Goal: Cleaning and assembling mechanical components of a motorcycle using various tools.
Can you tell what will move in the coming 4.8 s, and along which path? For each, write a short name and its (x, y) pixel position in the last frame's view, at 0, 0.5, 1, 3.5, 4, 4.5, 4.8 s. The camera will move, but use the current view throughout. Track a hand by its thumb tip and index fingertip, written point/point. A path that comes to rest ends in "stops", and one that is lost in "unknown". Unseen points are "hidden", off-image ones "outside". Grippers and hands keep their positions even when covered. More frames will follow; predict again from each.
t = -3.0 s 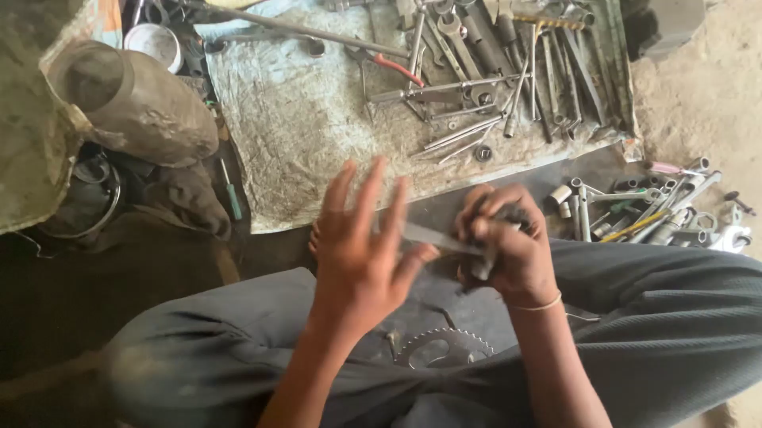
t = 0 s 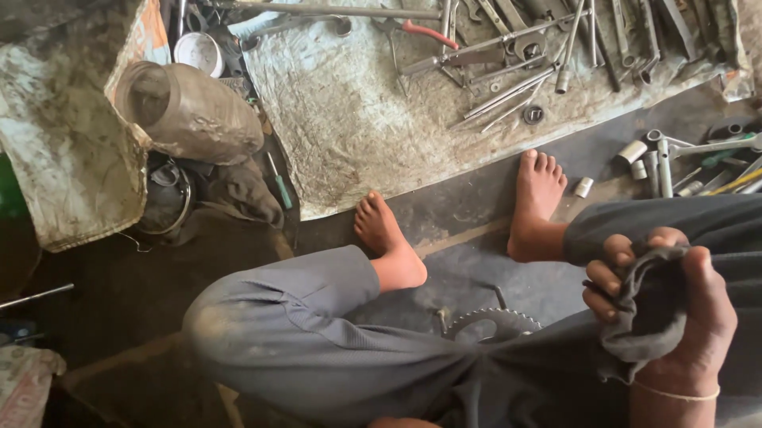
dark cleaning rag: (645, 311) (622, 302) (567, 269) hidden hidden hidden hidden
hexagonal threaded puller sleeve: hidden hidden hidden outside outside outside (393, 13)
long dark T-handle socket wrench: (339, 11) hidden hidden outside outside stops
right hand: (713, 255)/(662, 263) (684, 246)/(645, 254) (645, 245)/(612, 227) unknown

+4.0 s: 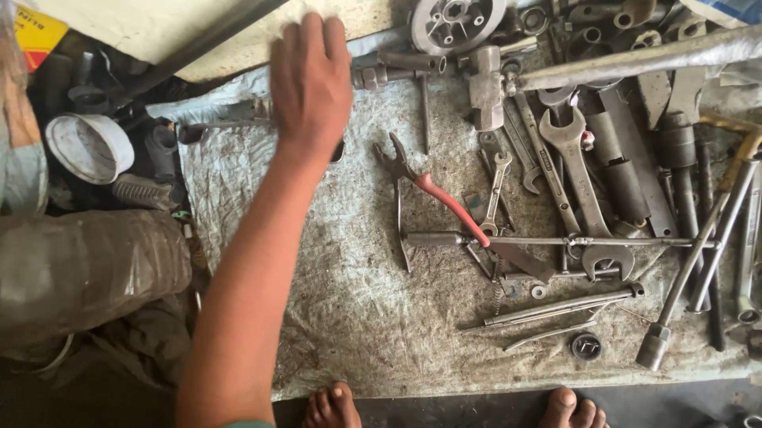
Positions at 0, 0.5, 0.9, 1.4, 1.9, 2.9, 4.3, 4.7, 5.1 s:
threaded puller bolt with T-handle: (417, 78) (403, 43) (389, 129) outside outside hidden outside outside outside
hexagonal threaded puller sleeve: (370, 78) (359, 170) (349, 257) (330, 416) outside hidden outside outside outside
left hand: (336, 49)/(327, 23) (370, 72)/(366, 46) (377, 127)/(361, 101) outside/(442, 376) outside outside outside outside outside

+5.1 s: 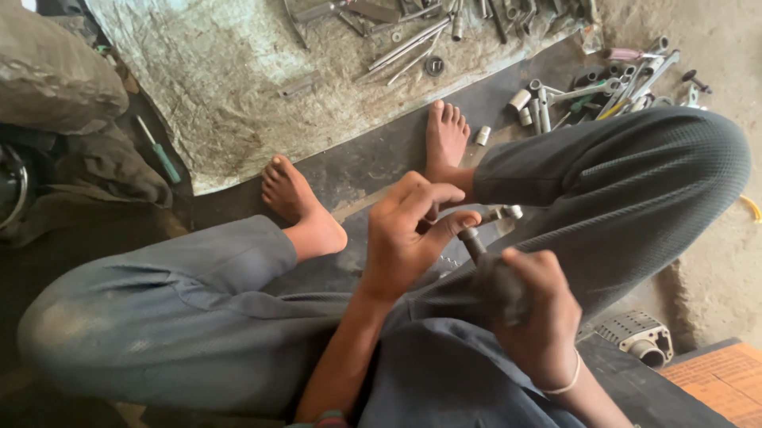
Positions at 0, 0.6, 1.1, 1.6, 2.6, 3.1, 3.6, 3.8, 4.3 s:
dark cleaning rag: (502, 289) (498, 276) (513, 247) (523, 312) (517, 300) (519, 291) (516, 293) (515, 306) (507, 307)
threaded puller bolt with T-handle: (469, 238) (463, 230) (472, 246) (451, 240) (430, 229) (436, 229) (441, 235) (451, 239) (425, 218)
hexagonal threaded puller sleeve: (499, 292) (503, 287) (505, 284) (500, 265) (484, 239) (488, 242) (498, 248) (496, 250) (490, 254)
left hand: (479, 218)/(458, 197) (469, 209)/(448, 192) (481, 236)/(460, 216) (452, 239)/(436, 219) (436, 232)/(419, 213) (439, 231)/(426, 209) (441, 241)/(425, 215) (453, 248)/(436, 220) (406, 194)/(419, 199)
right hand: (492, 273)/(528, 244) (495, 260)/(521, 227) (504, 249)/(473, 272) (556, 242)/(470, 261) (499, 261)/(477, 232) (506, 253)/(491, 234) (498, 259)/(502, 219) (539, 241)/(475, 265) (484, 289)/(515, 232)

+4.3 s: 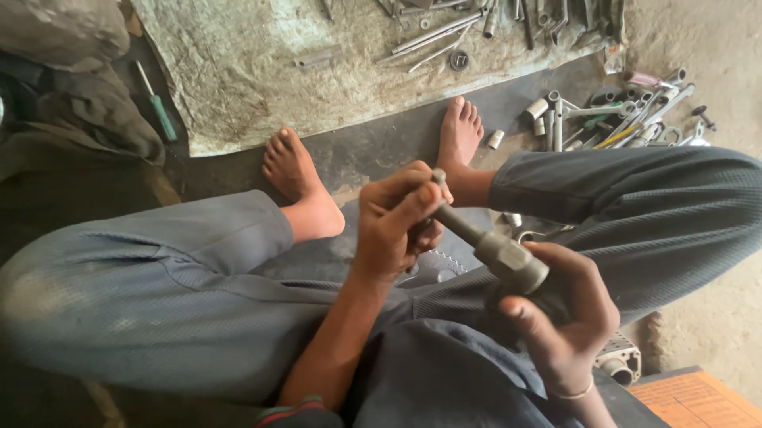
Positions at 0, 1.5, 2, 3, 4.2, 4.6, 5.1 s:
dark cleaning rag: (524, 319) (531, 286) (524, 290) (542, 292) (544, 286) (543, 288) (529, 284)
threaded puller bolt with T-handle: (450, 216) (447, 225) (444, 226) (471, 231) (470, 227) (449, 223) (438, 229)
hexagonal threaded puller sleeve: (512, 262) (507, 243) (502, 247) (524, 242) (525, 235) (519, 241) (543, 225)
left hand: (434, 189)/(445, 196) (431, 209)/(425, 201) (434, 207)/(428, 200) (463, 226)/(448, 209) (462, 221)/(448, 209) (432, 198)/(436, 206) (408, 190)/(427, 206)
right hand: (503, 297)/(539, 242) (491, 253)/(522, 243) (502, 248)/(514, 220) (564, 271)/(521, 215) (529, 273)/(524, 208) (511, 257)/(524, 249) (562, 247)/(544, 212)

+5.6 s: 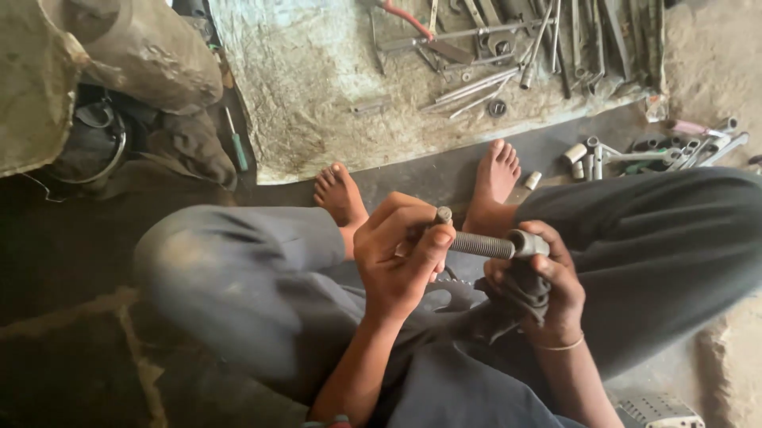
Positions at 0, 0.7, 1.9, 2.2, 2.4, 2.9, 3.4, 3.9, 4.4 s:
dark cleaning rag: (518, 295) (494, 240) (480, 197) (516, 195) (523, 225) (528, 257) (591, 221) (547, 245) (549, 231)
threaded puller bolt with T-handle: (467, 243) (390, 214) (388, 89) (401, 115) (413, 138) (439, 205) (277, 172) (357, 187) (354, 174)
hexagonal threaded puller sleeve: (529, 246) (498, 188) (478, 159) (525, 131) (553, 146) (556, 185) (546, 170) (562, 162) (534, 144)
left hand: (445, 227)/(444, 226) (398, 234)/(387, 202) (367, 119)/(365, 96) (370, 137)/(381, 137) (375, 156)/(386, 156) (401, 219)/(395, 174) (254, 192)/(272, 166) (314, 208)/(322, 166) (311, 195)/(332, 157)
right hand: (546, 264)/(527, 228) (512, 211)/(499, 176) (493, 164)/(483, 152) (546, 149)/(530, 114) (582, 172)/(554, 109) (589, 213)/(539, 146) (534, 204)/(581, 137) (600, 195)/(558, 122) (581, 125)/(495, 124)

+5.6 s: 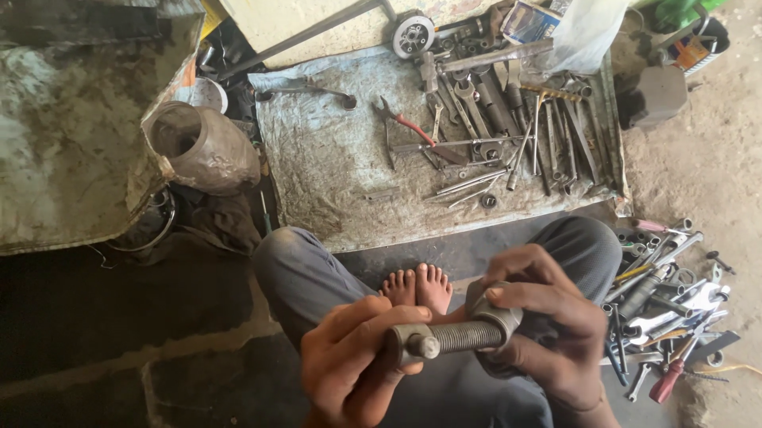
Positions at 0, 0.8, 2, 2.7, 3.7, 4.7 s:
dark cleaning rag: (524, 345) (507, 336) (533, 305) (498, 337) (504, 351) (497, 340)
threaded puller bolt with T-handle: (446, 339) (427, 311) (385, 301) (421, 303) (432, 331) (416, 309)
hexagonal threaded puller sleeve: (497, 319) (487, 289) (524, 247) (499, 270) (485, 303) (485, 287)
left hand: (423, 352)/(416, 313) (409, 323)/(405, 291) (353, 315)/(355, 297) (397, 313)/(396, 304) (410, 334)/(405, 302) (398, 319)/(394, 296)
right hand: (497, 360)/(496, 302) (507, 294)/(478, 280) (566, 239)/(520, 241) (533, 273)/(480, 251) (511, 297)/(472, 289) (510, 303)/(482, 265)

